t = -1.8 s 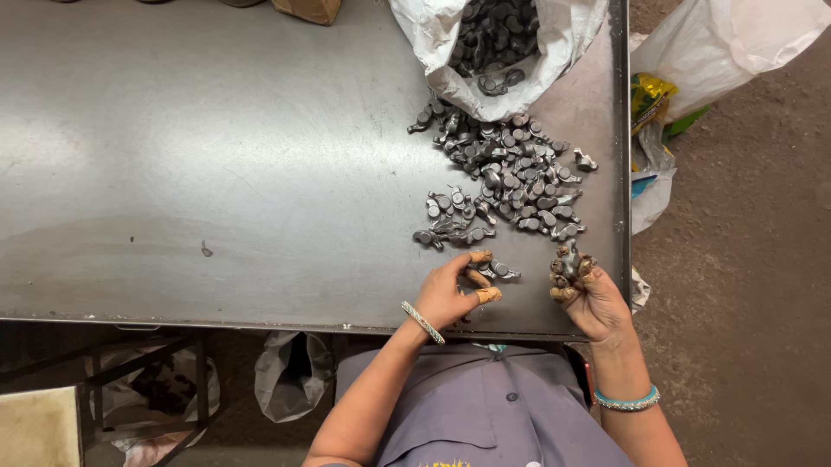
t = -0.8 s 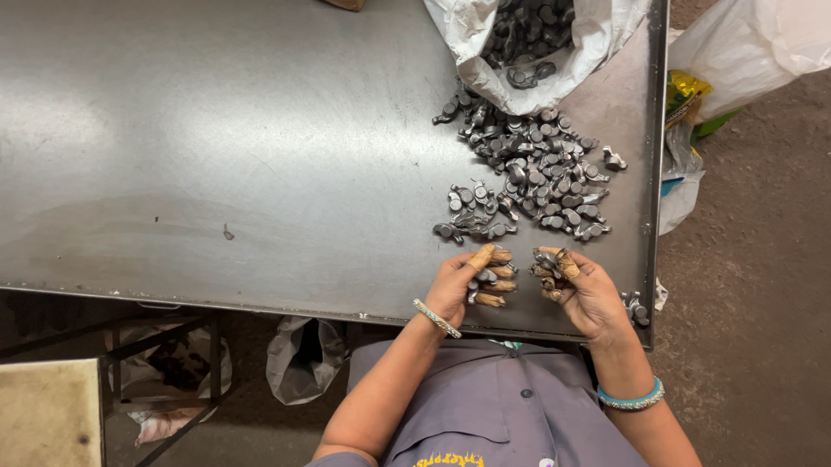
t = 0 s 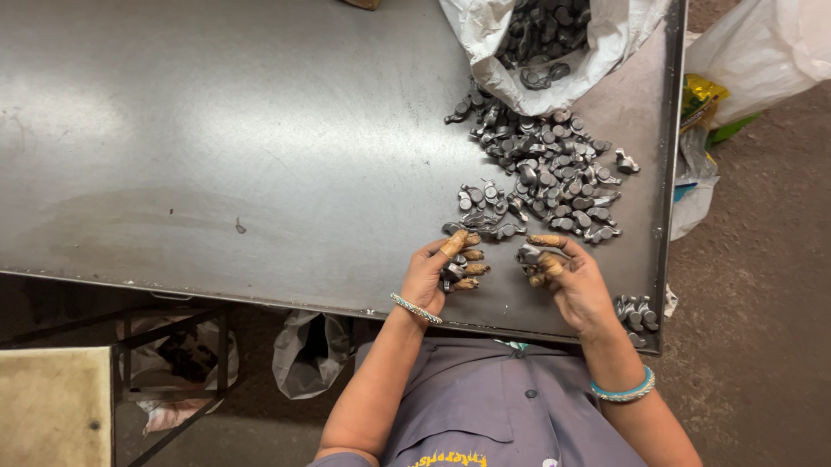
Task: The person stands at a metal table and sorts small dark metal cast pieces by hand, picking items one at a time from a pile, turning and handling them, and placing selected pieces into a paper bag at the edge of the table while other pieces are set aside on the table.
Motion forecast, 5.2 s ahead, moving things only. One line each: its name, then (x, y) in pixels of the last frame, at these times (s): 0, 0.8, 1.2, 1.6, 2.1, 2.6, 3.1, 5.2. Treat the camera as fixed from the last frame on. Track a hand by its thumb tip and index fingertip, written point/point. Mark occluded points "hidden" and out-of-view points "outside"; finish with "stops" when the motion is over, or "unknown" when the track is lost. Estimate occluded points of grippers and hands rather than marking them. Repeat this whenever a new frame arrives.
handful of metal cast pieces: (454, 269) (434, 246) (447, 251) (457, 263) (445, 272) (441, 269) (467, 271) hidden
left hand: (456, 239)/(471, 240) (457, 241)/(448, 211) (471, 251)/(463, 223) (480, 251)/(483, 251) (450, 243)/(466, 241) (454, 254)/(462, 246) (485, 259)/(494, 255) unknown
right hand: (542, 253)/(535, 239) (511, 242)/(508, 220) (548, 261)/(544, 242) (538, 268)/(529, 248) (514, 238)/(505, 219) (498, 243)/(501, 209) (547, 262)/(539, 246) (527, 271)/(525, 241)

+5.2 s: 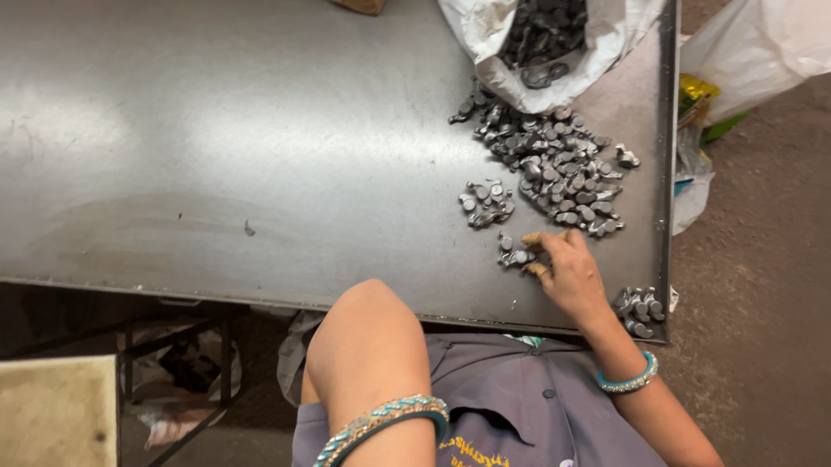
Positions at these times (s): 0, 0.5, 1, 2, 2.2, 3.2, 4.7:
handful of metal cast pieces: (486, 204) (486, 204) (486, 204) (489, 218) (494, 241) (481, 268) (479, 271)
right hand: (531, 268)/(528, 238) (532, 266)/(540, 246) (557, 271)/(545, 260) (550, 261)/(549, 242) (563, 267)/(559, 250) (562, 267)/(554, 249) (519, 255)/(520, 233)

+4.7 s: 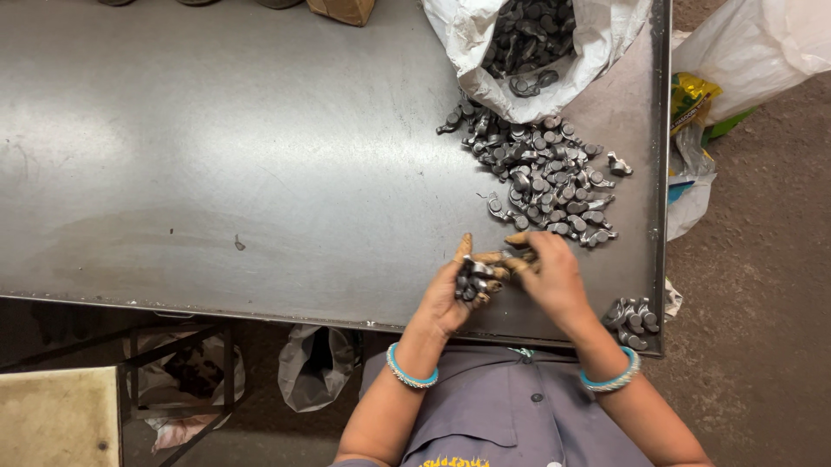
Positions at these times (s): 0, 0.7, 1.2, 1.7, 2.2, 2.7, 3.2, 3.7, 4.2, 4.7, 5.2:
pile of dark metal cast pieces: (545, 171) (545, 171) (545, 171) (527, 169) (530, 207) (539, 200) stops
handful of metal cast pieces: (473, 280) (478, 250) (447, 119) hidden hidden hidden hidden hidden hidden hidden hidden
dark metal cast piece: hidden hidden hidden hidden hidden (518, 281) (521, 277) (522, 287) (515, 295) (298, 359) hidden
dark metal cast piece: hidden hidden hidden hidden hidden hidden hidden hidden hidden (535, 224) (551, 262)
left hand: (462, 239)/(498, 256) (471, 204)/(502, 220) (488, 103)/(464, 75) (510, 144)/(502, 102) (482, 232)/(478, 183) (465, 276)/(464, 248) (505, 287)/(509, 264) (505, 288)/(508, 275) (498, 301)/(502, 286) (329, 359)/(309, 364) (286, 380)/(280, 388)
right hand: (514, 263)/(514, 241) (546, 237)/(534, 221) (522, 162)/(539, 128) (477, 168)/(504, 115) (507, 236)/(499, 210) (534, 295)/(530, 276) (533, 284)/(534, 265) (536, 280)/(531, 271) (520, 285)/(523, 267) (532, 235)/(534, 217) (567, 272)/(573, 250)

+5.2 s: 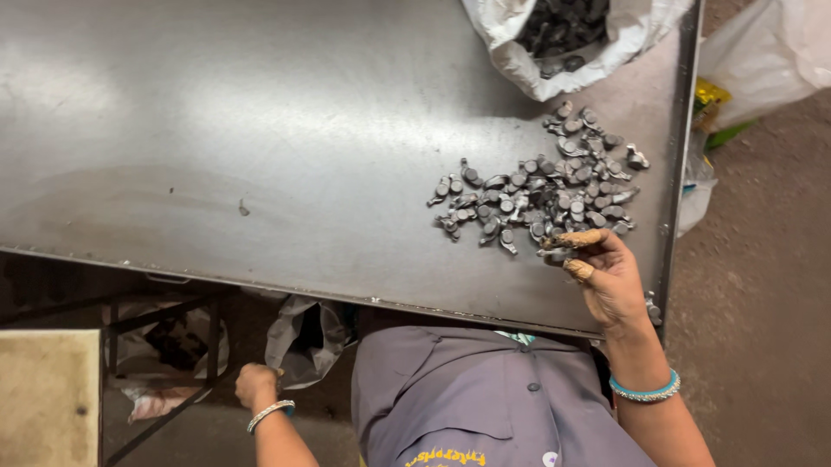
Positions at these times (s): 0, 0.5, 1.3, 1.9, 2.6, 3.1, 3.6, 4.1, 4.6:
dark metal cast piece: (556, 253) (551, 264) (529, 271) hidden hidden hidden hidden hidden hidden
handful of metal cast pieces: hidden hidden hidden (472, 254) (465, 276) (470, 274) (476, 265) (481, 285) (471, 279)
left hand: (276, 356)/(269, 364) (314, 256)/(311, 257) (443, 250)/(427, 231) (492, 246)/(493, 243) (468, 247)/(480, 253) (479, 246)/(490, 245) (499, 260)/(496, 247) (483, 248)/(500, 264) (477, 248)/(490, 256)
right hand: (571, 264)/(579, 242) (564, 256)/(554, 250) (530, 286)/(536, 258) (540, 274)/(531, 257) (562, 271)/(563, 257) (526, 250)/(511, 227) (544, 277)/(549, 259) (525, 270)/(532, 241) (537, 267)/(532, 251)

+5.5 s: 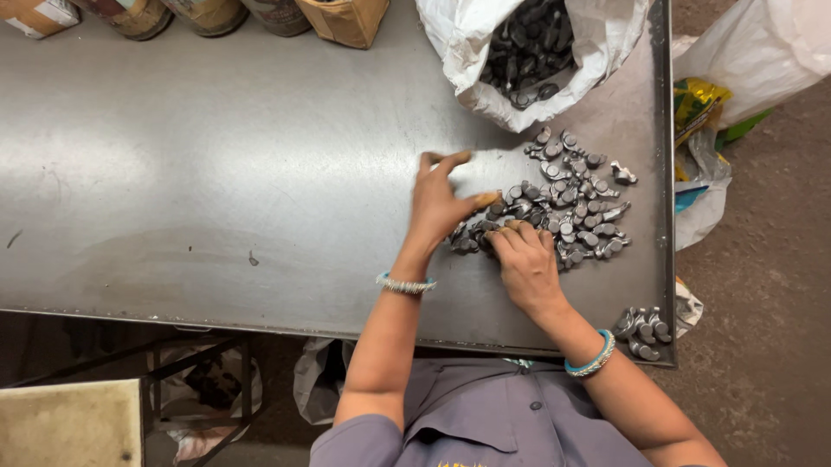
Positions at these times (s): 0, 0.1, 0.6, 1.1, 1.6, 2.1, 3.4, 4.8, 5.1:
dark metal cast piece: hidden (490, 248) (550, 282) (537, 293) hidden hidden hidden hidden hidden
left hand: (504, 195)/(469, 144) (479, 230)/(437, 175) (511, 288)/(489, 239) (516, 299)/(517, 285) (499, 294)/(487, 280) (496, 318)/(478, 274) (513, 333)/(520, 316) (514, 303)/(522, 296) (504, 285)/(523, 296)
right hand: (501, 248)/(489, 233) (501, 256)/(491, 244) (562, 282)/(571, 265) (549, 291)/(544, 277) (527, 282)/(535, 250) (537, 308)/(529, 281) (559, 303)/(554, 279) (557, 301)/(550, 275) (550, 315)/(539, 290)

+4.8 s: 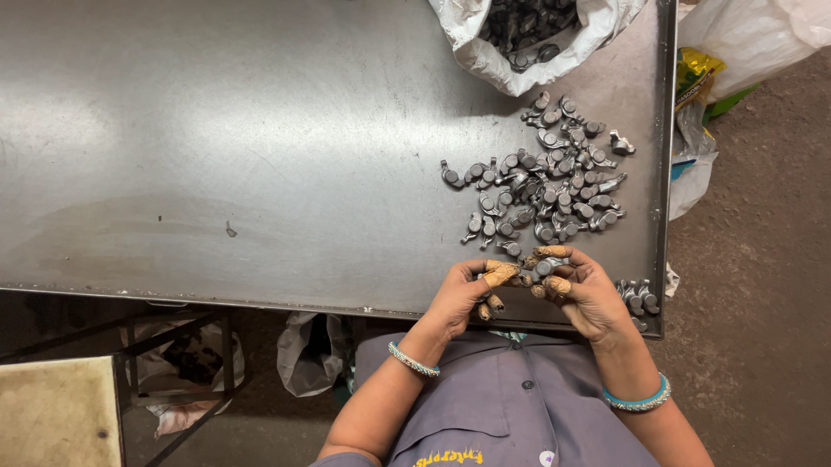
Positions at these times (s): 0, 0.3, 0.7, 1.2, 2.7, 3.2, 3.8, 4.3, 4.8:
handful of metal cast pieces: (483, 293) (485, 294) (454, 276) (473, 282) (455, 271) (493, 297) (475, 278) (477, 282) (511, 276)
left hand: (503, 277)/(511, 270) (494, 258)/(512, 270) (461, 246)/(476, 246) (477, 251)/(496, 251) (479, 263)/(486, 244) (501, 257)/(523, 261) (470, 240)/(496, 249) (475, 248)/(497, 253) (534, 237)/(542, 236)
right hand: (547, 275)/(540, 249) (539, 288)/(529, 264) (521, 262)/(526, 237) (524, 267)/(517, 251) (524, 267)/(534, 249) (562, 254)/(542, 248) (529, 278)/(541, 255) (571, 245)/(546, 240) (557, 255)/(564, 231)

